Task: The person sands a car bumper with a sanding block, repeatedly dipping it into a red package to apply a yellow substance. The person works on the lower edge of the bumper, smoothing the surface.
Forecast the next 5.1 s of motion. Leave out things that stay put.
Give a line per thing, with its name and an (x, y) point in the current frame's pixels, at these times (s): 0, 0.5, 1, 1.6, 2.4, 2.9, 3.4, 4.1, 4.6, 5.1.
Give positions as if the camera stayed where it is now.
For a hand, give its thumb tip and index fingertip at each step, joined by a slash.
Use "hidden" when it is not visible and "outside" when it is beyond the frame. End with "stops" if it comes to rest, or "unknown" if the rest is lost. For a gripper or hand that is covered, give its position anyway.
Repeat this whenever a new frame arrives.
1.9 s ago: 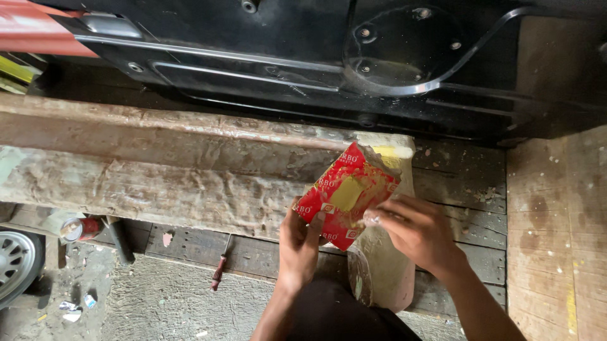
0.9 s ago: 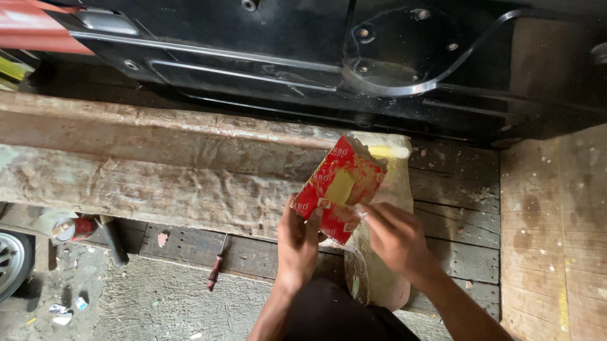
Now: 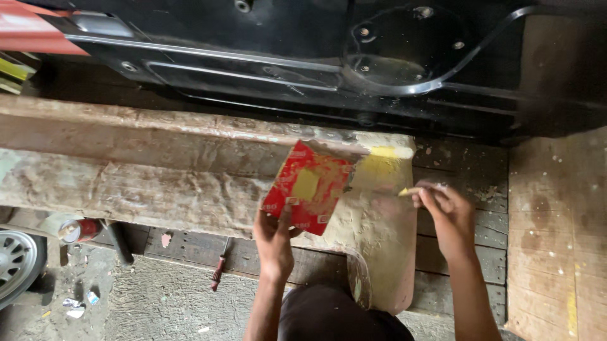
small red filler spreader: (411, 191) (394, 150) (380, 158) (374, 154) (394, 155) (388, 156) (379, 154) (360, 157) (375, 151) (398, 147)
right hand: (422, 193)/(418, 187) (399, 163)/(401, 154) (378, 149)/(377, 141) (373, 146)/(374, 140) (397, 151)/(392, 148) (397, 160)/(398, 154) (387, 156)/(387, 148) (360, 154)/(365, 147) (384, 140)/(375, 131) (403, 142)/(404, 144)

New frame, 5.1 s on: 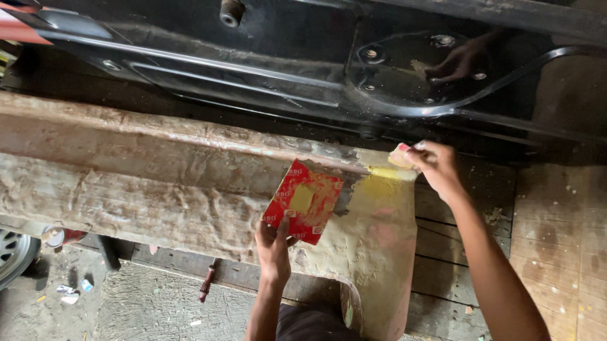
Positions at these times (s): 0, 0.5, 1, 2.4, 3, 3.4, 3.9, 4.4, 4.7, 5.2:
small red filler spreader: (401, 156) (385, 165) (383, 149) (380, 167) (383, 173) (384, 171) (410, 178) (387, 170) (408, 177) (390, 172)
right hand: (407, 152)/(408, 154) (387, 162)/(385, 160) (384, 143)/(384, 142) (375, 167)/(388, 166) (383, 177)/(392, 174) (385, 177)/(397, 175) (415, 183)/(424, 178) (386, 172)/(396, 173) (404, 180)/(419, 182) (391, 172)/(396, 168)

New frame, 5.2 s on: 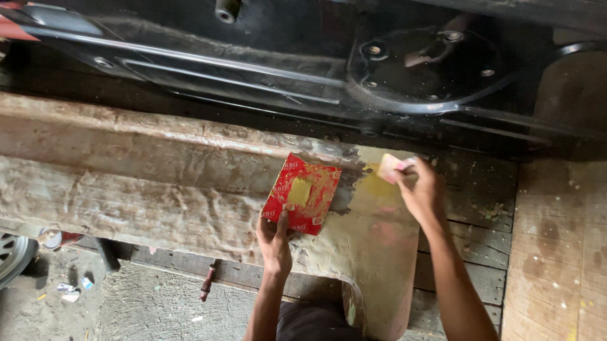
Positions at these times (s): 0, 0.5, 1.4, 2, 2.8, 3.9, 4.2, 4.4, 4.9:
small red filler spreader: (391, 168) (428, 174) (431, 176) (436, 177) (429, 176) (391, 171) (408, 171) (426, 174) (407, 171)
right hand: (391, 168)/(396, 164) (428, 175)/(436, 175) (440, 173)/(445, 170) (434, 176)/(441, 177) (428, 176)/(437, 178) (393, 170)/(399, 167) (408, 169)/(421, 169) (428, 172)/(435, 173) (407, 170)/(413, 168)

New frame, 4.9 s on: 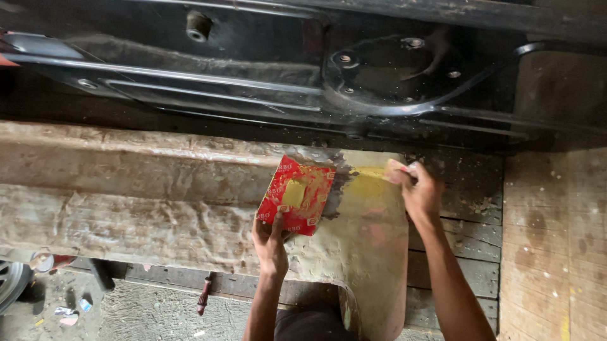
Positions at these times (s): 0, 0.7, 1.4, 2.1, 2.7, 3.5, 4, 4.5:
red mixing board with yellow filler: (296, 195) (295, 194) (306, 190) stops
small red filler spreader: (396, 171) (357, 231) (374, 206) (393, 169) (410, 170) (399, 176) (372, 167) (376, 169)
right hand: (397, 170)/(403, 168) (360, 221)/(357, 218) (388, 217)/(385, 209) (397, 172)/(399, 168) (409, 174)/(413, 171) (406, 178)/(409, 171) (385, 163)/(381, 158) (380, 173)/(384, 169)

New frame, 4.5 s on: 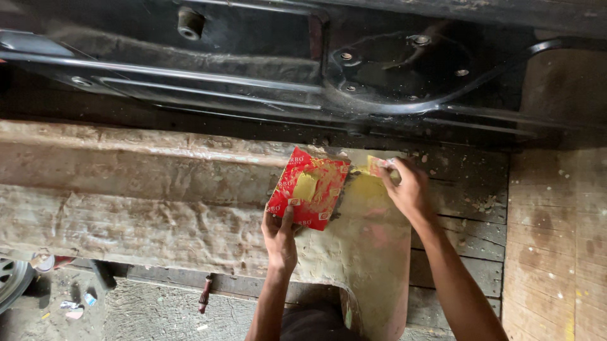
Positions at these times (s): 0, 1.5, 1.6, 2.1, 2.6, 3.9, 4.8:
small red filler spreader: (378, 166) (411, 173) (399, 173) (394, 172) (386, 170) (382, 169) (401, 173)
right hand: (383, 170)/(387, 166) (414, 177)/(417, 174) (403, 179)/(407, 176) (401, 173)/(403, 168) (393, 175)/(394, 169) (385, 171)/(388, 168) (403, 178)/(409, 173)

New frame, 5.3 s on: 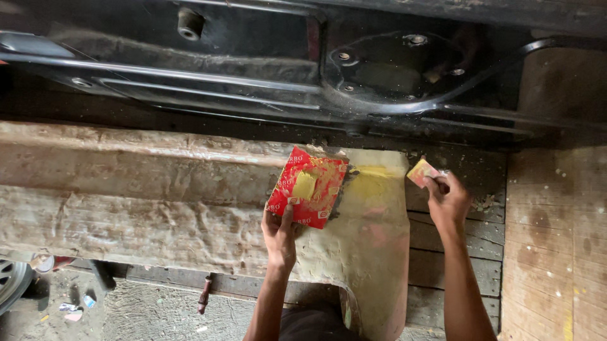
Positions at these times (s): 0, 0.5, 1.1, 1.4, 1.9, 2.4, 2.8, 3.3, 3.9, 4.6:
small red filler spreader: (422, 172) (424, 171) (436, 173) (384, 168) (392, 167) (423, 171) (378, 166) (385, 172) (391, 169) (421, 168)
right hand: (425, 176)/(430, 172) (427, 175)/(431, 172) (442, 175)/(444, 166) (394, 173)/(396, 168) (399, 170)/(400, 167) (429, 172)/(431, 169) (381, 158)/(384, 159) (394, 174)/(399, 170) (396, 173)/(402, 168) (425, 167)/(430, 163)

